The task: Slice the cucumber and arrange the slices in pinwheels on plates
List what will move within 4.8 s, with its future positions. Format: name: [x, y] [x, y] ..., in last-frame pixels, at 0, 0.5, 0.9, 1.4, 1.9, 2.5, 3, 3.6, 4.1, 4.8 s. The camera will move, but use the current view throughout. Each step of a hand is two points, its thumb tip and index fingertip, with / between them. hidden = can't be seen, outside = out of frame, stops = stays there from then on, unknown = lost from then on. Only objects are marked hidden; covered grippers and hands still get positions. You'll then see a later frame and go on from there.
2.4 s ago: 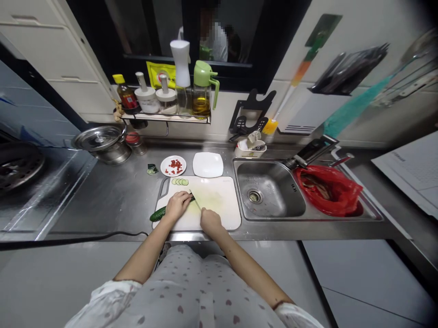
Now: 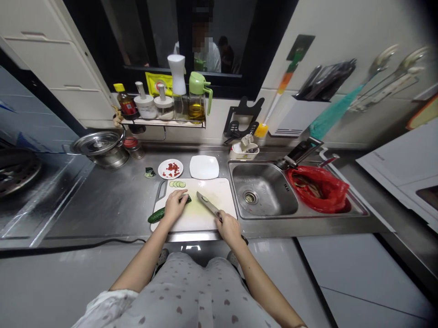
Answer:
kitchen knife: [211, 208] [213, 212] [213, 213] [218, 208] [218, 209] [217, 208] [217, 208] [212, 205] [209, 203] [202, 202]
cucumber slice: [204, 199] [202, 201] [201, 203] [182, 185] hidden hidden hidden hidden hidden hidden
left hand: [186, 195]/[188, 190] [199, 200]/[200, 196] [199, 202]/[200, 201] [183, 187]/[183, 184] [180, 184]/[181, 180] [182, 183]/[181, 181] [178, 186]/[178, 182] [179, 196]/[179, 194] [179, 197]/[180, 197] [187, 199]/[189, 196]
right hand: [217, 218]/[218, 213] [218, 222]/[219, 211] [219, 223]/[219, 212] [225, 220]/[226, 212] [225, 220]/[226, 213] [224, 219]/[225, 212] [223, 218]/[223, 215] [218, 214]/[219, 211] [216, 211]/[216, 210] [207, 209]/[207, 211]

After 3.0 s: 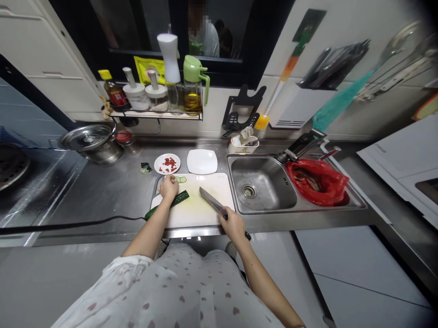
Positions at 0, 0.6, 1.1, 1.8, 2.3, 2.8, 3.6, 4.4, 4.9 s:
kitchen knife: [216, 204] [210, 200] [207, 198] [199, 198] [194, 198] [193, 199] [191, 196] [195, 201] [194, 201]
left hand: [175, 181]/[175, 178] [176, 192]/[176, 190] [176, 193]/[177, 193] [185, 195]/[186, 192] stops
right hand: [221, 214]/[222, 210] [217, 210]/[218, 206] [214, 207]/[214, 206] [205, 206]/[205, 207] [201, 208]/[200, 208] [201, 209]/[199, 209] [198, 205]/[196, 205] [203, 212]/[200, 211] [202, 213]/[200, 212]

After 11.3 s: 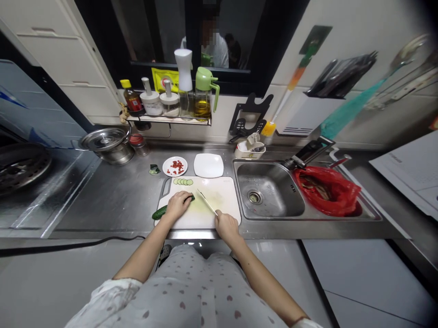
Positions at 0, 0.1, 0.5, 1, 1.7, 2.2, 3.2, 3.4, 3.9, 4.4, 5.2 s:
kitchen knife: [209, 205] [210, 205] [210, 205] [215, 210] [222, 210] [222, 210] [209, 203] [203, 201] [200, 203] stops
cucumber slice: [203, 194] [203, 194] [202, 194] [205, 198] [193, 183] stops
left hand: [190, 198]/[193, 195] [190, 198]/[192, 195] [195, 192]/[196, 188] [203, 197]/[204, 195] [188, 182]/[190, 180] [189, 180]/[190, 180] [190, 196]/[191, 195] stops
right hand: [217, 217]/[216, 216] [217, 216]/[217, 213] [218, 218]/[220, 208] [221, 222]/[223, 210] [226, 222]/[229, 214] [226, 221]/[229, 214] [215, 212]/[214, 213] [209, 211]/[209, 211] [207, 212]/[206, 213] stops

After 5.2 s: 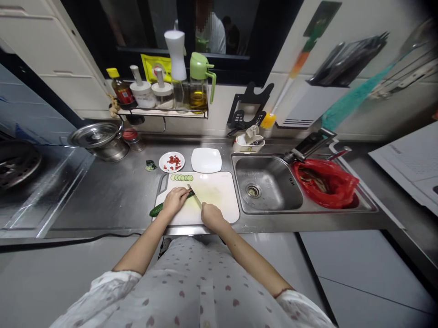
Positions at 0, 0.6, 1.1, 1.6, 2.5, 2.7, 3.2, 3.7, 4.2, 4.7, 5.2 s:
kitchen knife: [197, 200] [198, 200] [197, 200] [196, 199] [196, 200] [196, 200] [194, 196] [197, 201] [194, 197] [201, 206] [206, 203]
right hand: [206, 212]/[203, 210] [205, 212]/[202, 210] [205, 212]/[202, 210] [205, 212]/[201, 210] [205, 212]/[201, 210] [205, 213]/[201, 210] [204, 209]/[200, 207] [205, 214]/[202, 211] [203, 209]/[200, 207] [209, 217]/[207, 216] [212, 215]/[214, 210]

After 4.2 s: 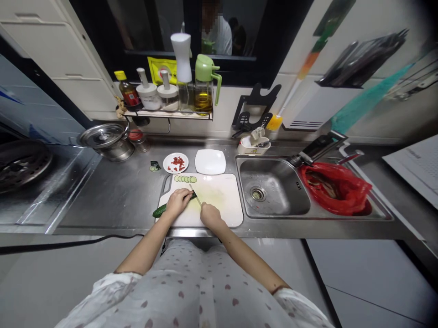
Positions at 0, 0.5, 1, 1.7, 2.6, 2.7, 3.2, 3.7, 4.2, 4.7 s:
kitchen knife: [197, 199] [203, 208] [208, 205] [211, 207] [218, 206] [218, 206] [219, 205] [218, 205] [218, 200] [202, 200]
cucumber slice: hidden hidden [200, 195] [199, 193] [194, 184] [195, 183] [196, 180] stops
left hand: [191, 195]/[193, 193] [191, 195]/[193, 194] [190, 192]/[191, 190] [200, 196]/[198, 188] [192, 183]/[192, 179] [193, 182]/[193, 178] [193, 178]/[196, 174] [195, 182]/[194, 179] [189, 180]/[190, 178] [192, 196]/[193, 194]
right hand: [206, 212]/[203, 209] [212, 220]/[209, 219] [214, 218]/[217, 213] [216, 221]/[219, 208] [222, 219]/[226, 211] [223, 220]/[226, 212] [223, 218]/[227, 211] [222, 217]/[225, 211] [225, 214]/[223, 211] [209, 210]/[209, 211]

